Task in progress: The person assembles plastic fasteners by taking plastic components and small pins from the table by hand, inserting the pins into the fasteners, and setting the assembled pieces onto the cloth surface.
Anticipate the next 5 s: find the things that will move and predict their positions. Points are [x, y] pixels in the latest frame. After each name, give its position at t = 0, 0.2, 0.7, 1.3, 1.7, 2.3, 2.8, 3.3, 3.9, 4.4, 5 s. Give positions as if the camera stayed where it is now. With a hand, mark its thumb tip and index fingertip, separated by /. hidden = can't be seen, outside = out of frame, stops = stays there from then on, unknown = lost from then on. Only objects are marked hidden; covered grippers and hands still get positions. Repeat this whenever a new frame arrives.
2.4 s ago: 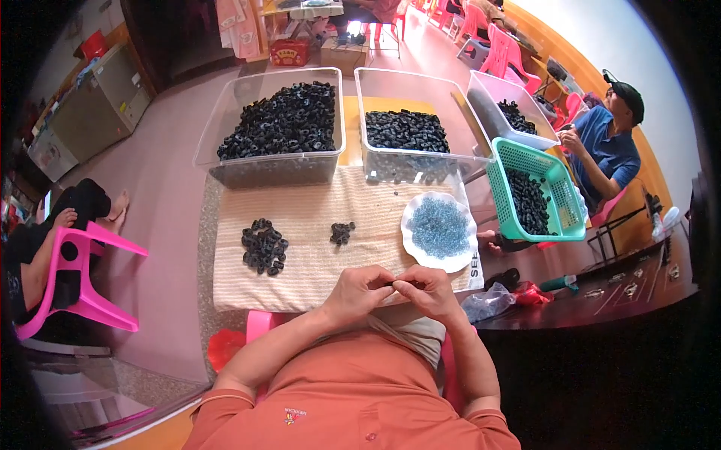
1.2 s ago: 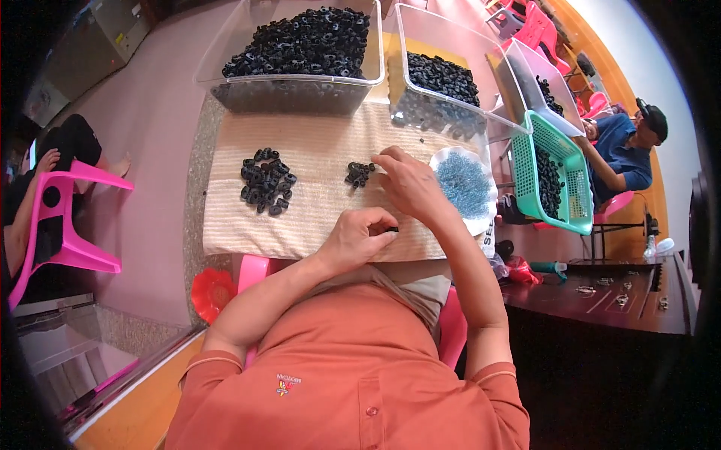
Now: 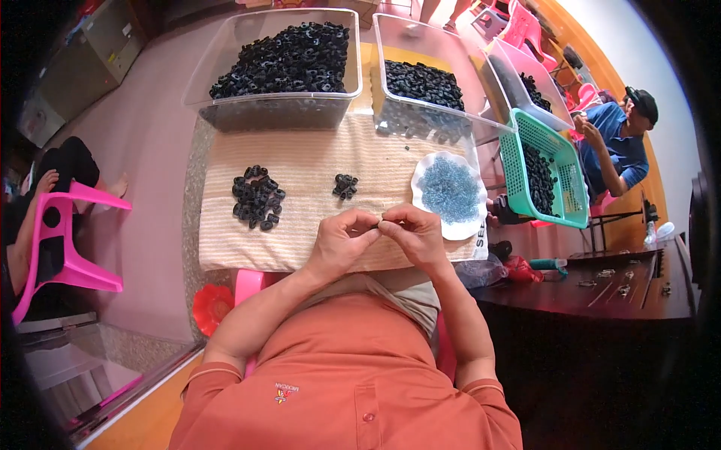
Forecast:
black plastic fastener shell: [375, 226] [377, 228] [379, 230] [379, 230] [382, 235] [383, 231] [378, 232] [379, 231] [410, 69] hidden hidden
left hand: [379, 231]/[378, 223] [379, 234]/[379, 226] [379, 235]/[380, 227] [378, 236]/[378, 227] [380, 239]/[375, 233] [380, 238]/[376, 229] [380, 239]/[377, 230] [379, 238]/[374, 231] [416, 77]/[413, 68] [344, 182]/[346, 168] [332, 186]/[337, 176]
right hand: [382, 226]/[383, 221] [384, 229]/[385, 223] [384, 231]/[386, 228] [384, 235]/[386, 229] [388, 239]/[391, 234] [392, 236]/[391, 226] [379, 242]/[382, 227] [378, 243]/[383, 229] [383, 240]/[391, 232] [383, 239]/[387, 233] [378, 243]/[380, 237]

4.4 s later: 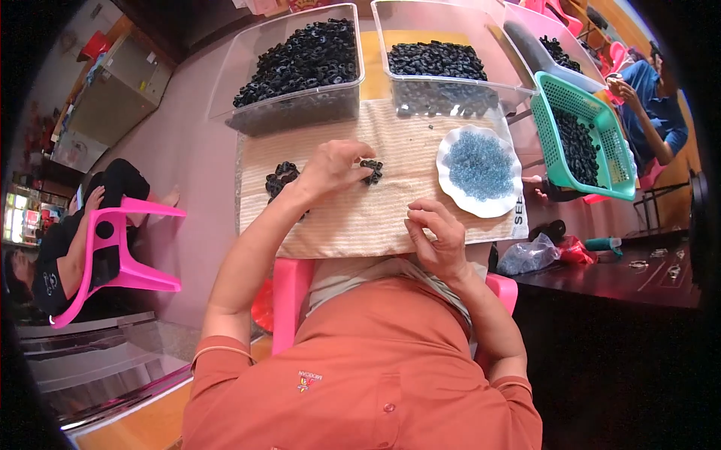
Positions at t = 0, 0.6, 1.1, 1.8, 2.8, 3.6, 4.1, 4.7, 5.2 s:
black plastic fastener shell: hidden hidden hidden hidden [403, 214] [408, 216] [417, 220] [433, 218] [424, 219]
tiny translucent blue pin: hidden hidden hidden hidden hidden hidden [479, 201] [437, 215] [427, 217]
left hand: [370, 168]/[370, 154] [360, 173]/[364, 163] [365, 174]/[364, 168] [380, 192]/[375, 183] [406, 220]/[404, 208] [411, 224]/[411, 213] [421, 225]/[422, 219] [429, 217]/[432, 221] [421, 220]/[424, 224]
right hand: [410, 221]/[413, 214] [407, 226]/[407, 219] [407, 228]/[406, 220] [406, 229]/[406, 222] [471, 217]/[475, 208] [481, 220]/[477, 208] [477, 207]/[480, 197] [438, 228]/[440, 218] [428, 226]/[426, 219]

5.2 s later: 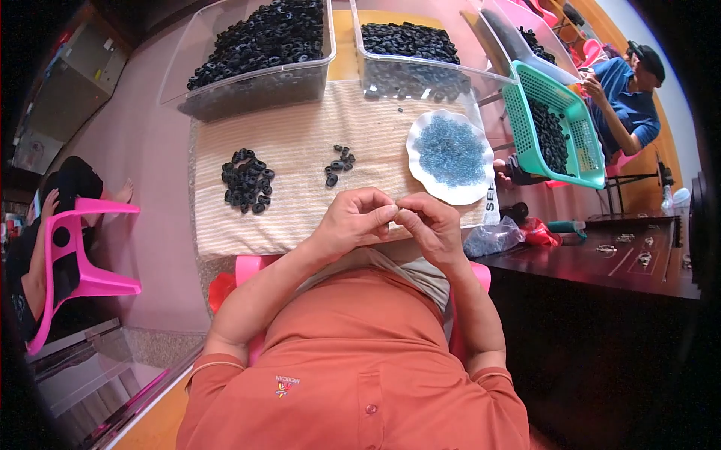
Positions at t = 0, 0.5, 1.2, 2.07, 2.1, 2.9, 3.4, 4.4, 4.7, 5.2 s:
black plastic fastener shell: [395, 207] [388, 202] [391, 203] [378, 206] [377, 205] [375, 203] [369, 197] [367, 202] stops
left hand: [393, 209]/[395, 212] [384, 200]/[387, 196] [379, 200]/[378, 195] [377, 212]/[379, 201] [377, 211]/[379, 201] [376, 209]/[376, 200] [371, 205]/[370, 195] [373, 207]/[373, 198] stops
right hand: [399, 214]/[396, 207] [403, 207]/[400, 204] [390, 212]/[396, 202] [368, 166]/[361, 154] [367, 165]/[359, 153] [360, 162]/[359, 156] [378, 168]/[374, 161] [376, 199]/[377, 196] [375, 202]/[376, 201] [378, 205]/[378, 201]

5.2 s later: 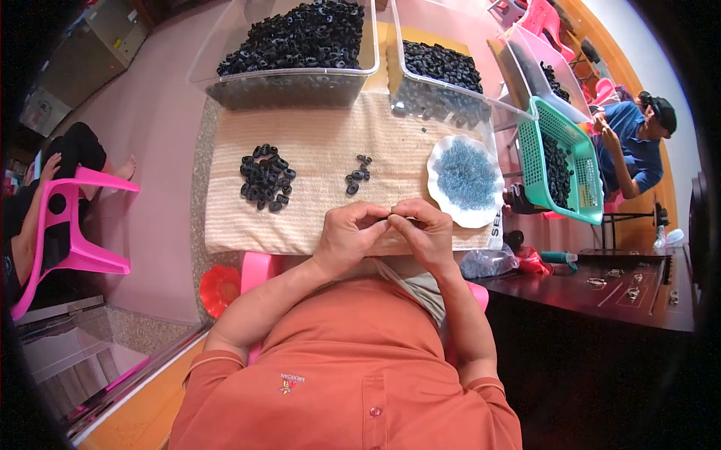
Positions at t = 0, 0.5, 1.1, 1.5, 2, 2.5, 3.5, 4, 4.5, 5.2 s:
black plastic fastener shell: hidden hidden hidden hidden hidden hidden hidden [360, 173] [359, 176] [382, 185]
left hand: [386, 223]/[386, 213] [387, 225]/[388, 218] [386, 229]/[389, 222] [386, 231]/[386, 225] [385, 225]/[384, 206] [386, 228]/[384, 216] [355, 151]/[357, 142] [356, 182]/[357, 167] [357, 182]/[357, 171] [382, 191]/[382, 182]
right hand: [392, 218]/[393, 215] [393, 224]/[395, 219] [392, 226]/[395, 220] [393, 227]/[393, 227] [395, 228]/[391, 209] [390, 237]/[389, 221] [401, 223]/[408, 214] [397, 228]/[401, 221] [446, 218]/[453, 209] [449, 224]/[456, 217]

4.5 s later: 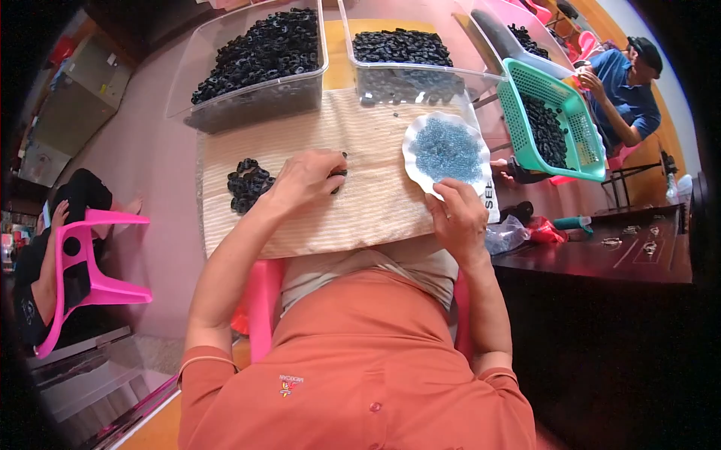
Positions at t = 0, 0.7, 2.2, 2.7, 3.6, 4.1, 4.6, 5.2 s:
black plastic fastener shell: [340, 172] [359, 177] [386, 198] [393, 208] [342, 221] [336, 217] [348, 202] [355, 203]
tiny translucent blue pin: hidden hidden [408, 200] [396, 208] hidden hidden hidden hidden
small black plastic insert: hidden hidden hidden hidden hidden [335, 174] [357, 196] [362, 200]
left hand: [339, 178]/[337, 168] [360, 182]/[358, 174] [381, 197]/[383, 190] [382, 206]/[384, 200] [345, 227]/[344, 218] [338, 223]/[337, 214] [348, 209]/[348, 201] [358, 209]/[356, 200]
right hand: [432, 198]/[436, 188] [440, 204]/[445, 196] [411, 204]/[413, 199] [395, 213]/[398, 208] [336, 184]/[340, 174] [340, 181]/[338, 174] [357, 202]/[356, 192] [365, 206]/[364, 196]

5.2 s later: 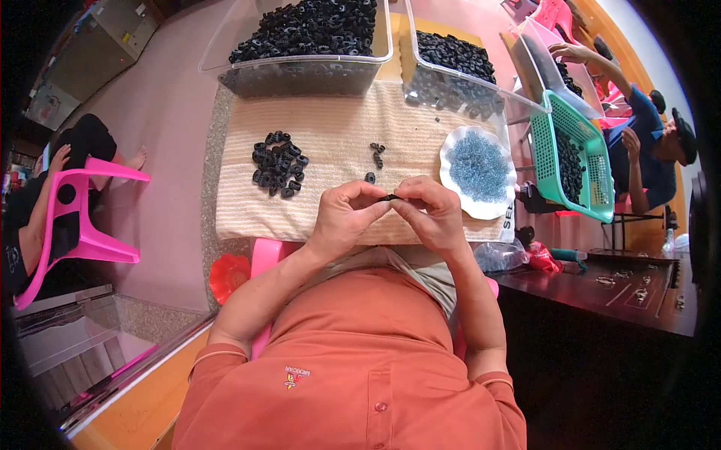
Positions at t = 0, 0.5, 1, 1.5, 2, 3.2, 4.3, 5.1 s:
left hand: [387, 206]/[386, 196] [390, 206]/[390, 199] [391, 208]/[388, 200] [392, 206]/[389, 198] [390, 215]/[384, 203] [396, 201]/[389, 194] [378, 141]/[380, 131] [364, 172]/[370, 161]
right hand: [395, 204]/[396, 193] [400, 205]/[402, 197] [403, 207]/[407, 201] [400, 205]/[406, 198] [399, 215]/[402, 209] [394, 213]/[407, 194] [413, 205]/[419, 198] [411, 210]/[415, 203]

